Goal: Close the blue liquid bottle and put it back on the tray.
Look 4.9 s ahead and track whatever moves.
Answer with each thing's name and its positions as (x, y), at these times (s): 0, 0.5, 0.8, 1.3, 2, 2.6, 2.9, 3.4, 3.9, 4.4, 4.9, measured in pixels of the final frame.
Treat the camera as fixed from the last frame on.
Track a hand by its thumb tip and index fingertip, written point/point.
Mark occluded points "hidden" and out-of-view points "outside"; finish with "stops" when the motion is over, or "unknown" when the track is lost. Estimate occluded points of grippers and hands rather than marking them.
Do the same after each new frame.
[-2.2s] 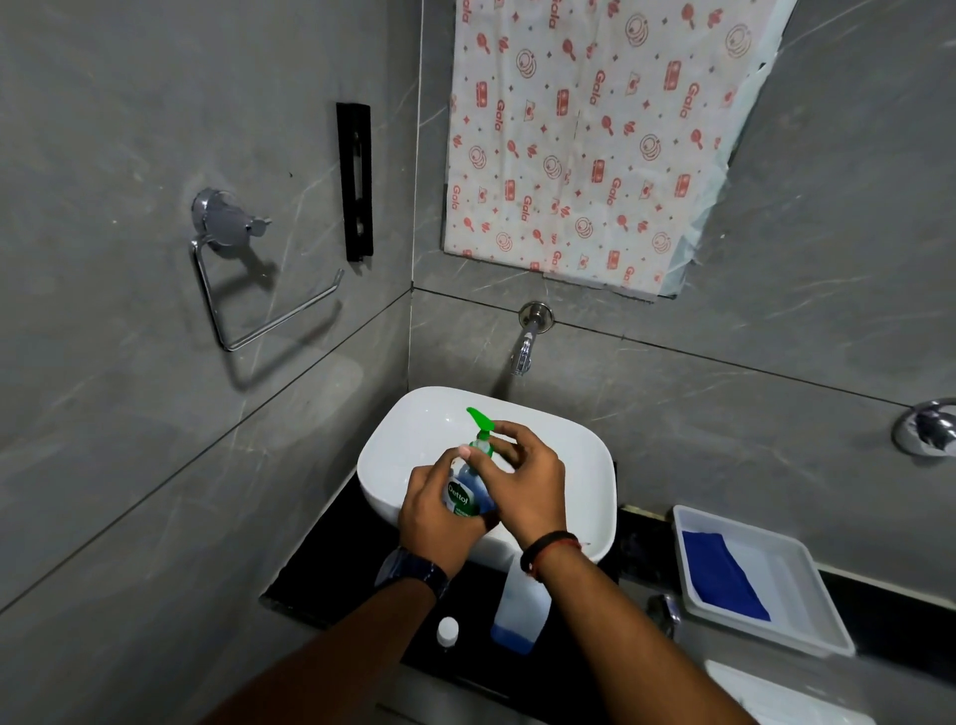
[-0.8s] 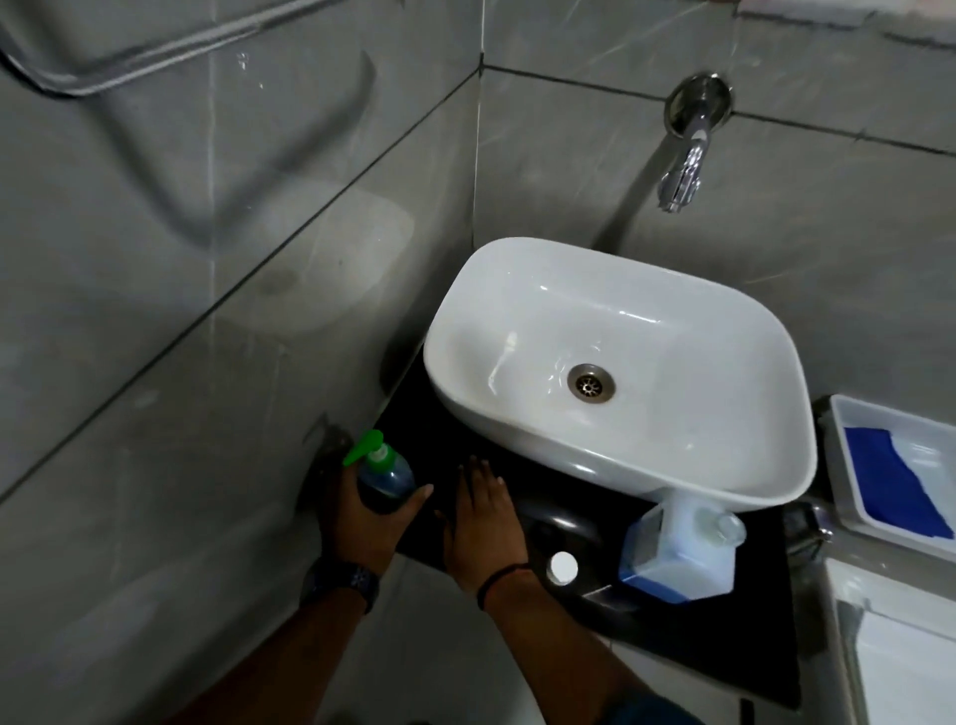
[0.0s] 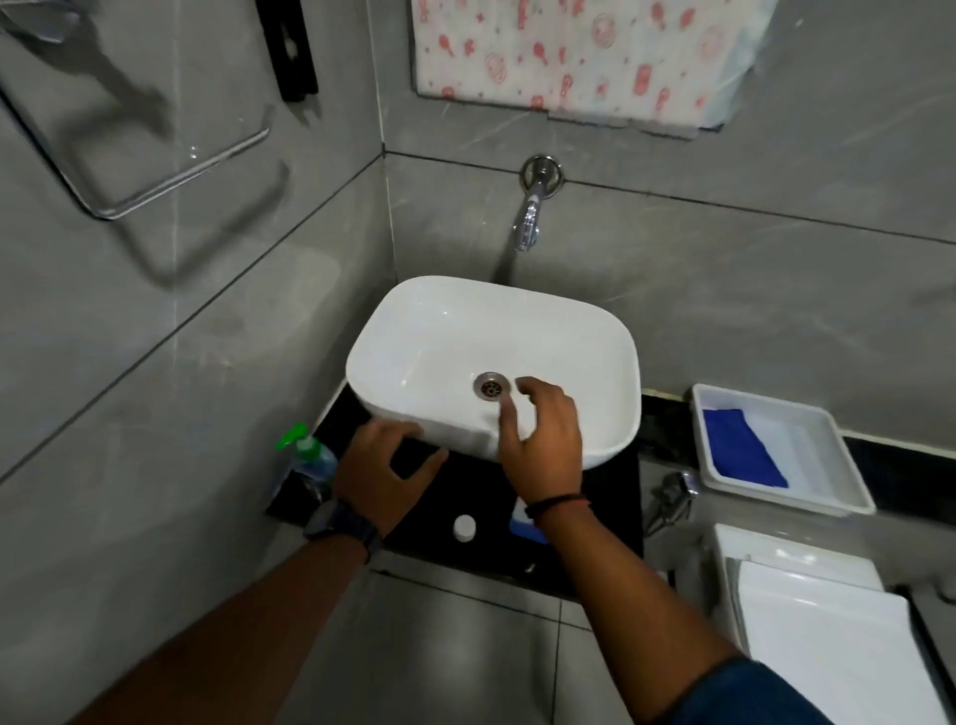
plastic bottle of blue liquid: (526, 517) (544, 491) (541, 490) (547, 498) (550, 500) (551, 499) (558, 501) (552, 508) (681, 496) (835, 411) (811, 411)
small white bottle cap: (465, 528) (465, 525) (491, 465) (560, 464) (564, 471) (570, 464) (571, 465) (570, 471) (722, 456) (875, 387) (839, 387)
left hand: (443, 449)/(417, 432) (472, 533)/(464, 520) (497, 474)/(486, 455) (563, 479)/(564, 448) (534, 470)/(543, 454) (576, 486)/(562, 455) (583, 493)/(562, 461) (568, 485)/(575, 461) (685, 455)/(679, 393) (754, 423)/(734, 384) (730, 440)/(711, 390)
right hand: (506, 399)/(517, 387) (520, 523)/(552, 463) (518, 522)/(550, 466) (516, 524)/(550, 467) (533, 527)/(559, 469) (535, 528)/(561, 469) (535, 527)/(558, 468) (541, 536)/(553, 472) (672, 511)/(711, 476) (813, 406)/(858, 422) (789, 402)/(831, 422)

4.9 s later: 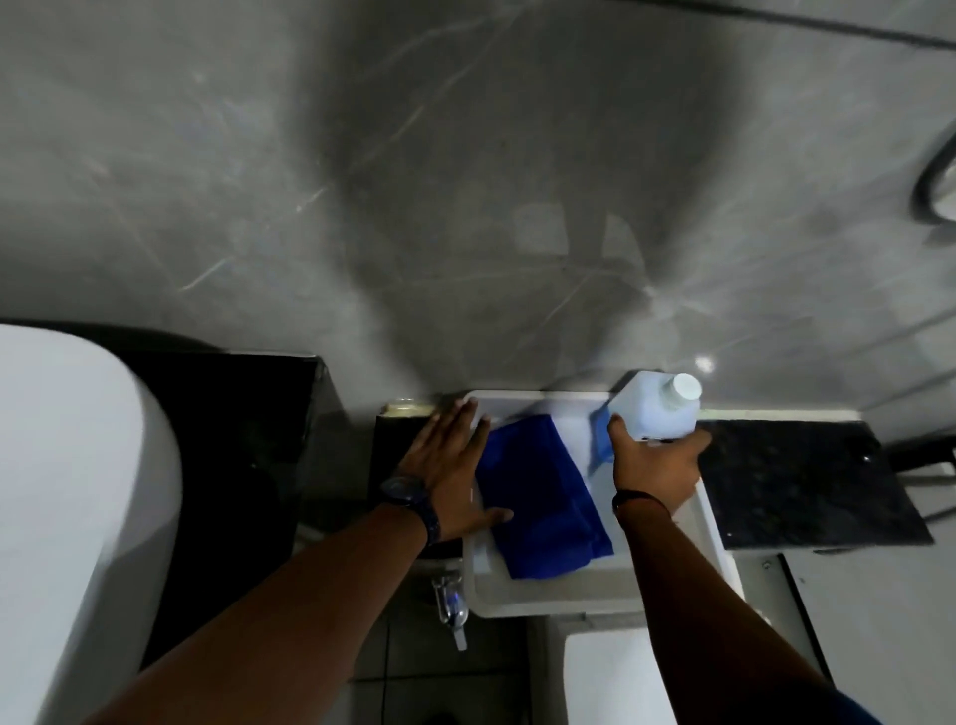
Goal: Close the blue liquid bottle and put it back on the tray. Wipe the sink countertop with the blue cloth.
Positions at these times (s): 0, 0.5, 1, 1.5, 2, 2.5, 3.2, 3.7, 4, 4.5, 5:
blue cloth: (541, 499) (526, 491) (539, 487) outside outside outside outside outside outside outside outside
left hand: (511, 512)/(485, 409) (506, 517)/(485, 412) (511, 529)/(472, 407) outside outside outside outside outside outside outside outside
right hand: (610, 412)/(675, 433) (517, 478)/(572, 464) (529, 468)/(548, 451) outside outside outside outside outside outside outside outside

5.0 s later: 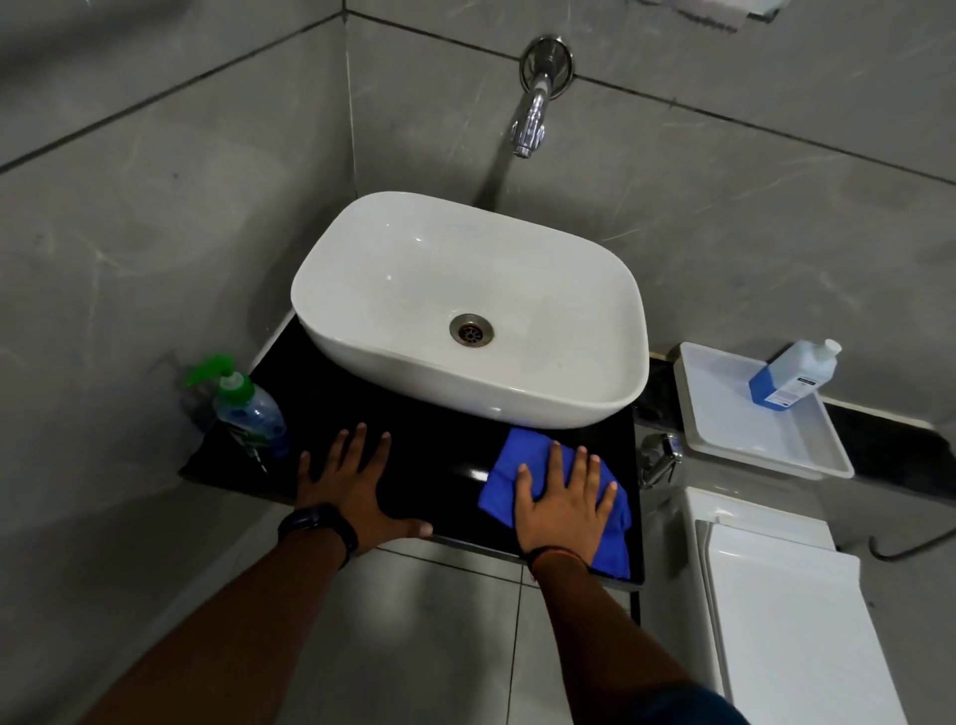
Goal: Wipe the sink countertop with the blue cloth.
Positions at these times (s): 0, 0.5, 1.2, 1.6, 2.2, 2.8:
blue cloth: (556, 498) (541, 494) (527, 502) (537, 531) (787, 420) (722, 421)
left hand: (429, 527)/(384, 429) (429, 525)/(384, 430) (428, 523)/(384, 429) (440, 521)/(398, 434) (756, 434)/(727, 400) (728, 434)/(703, 378)
right hand: (523, 469)/(560, 445) (501, 481)/(524, 440) (470, 524)/(508, 445) (536, 553)/(528, 491) (804, 392)/(796, 403) (745, 438)/(727, 405)

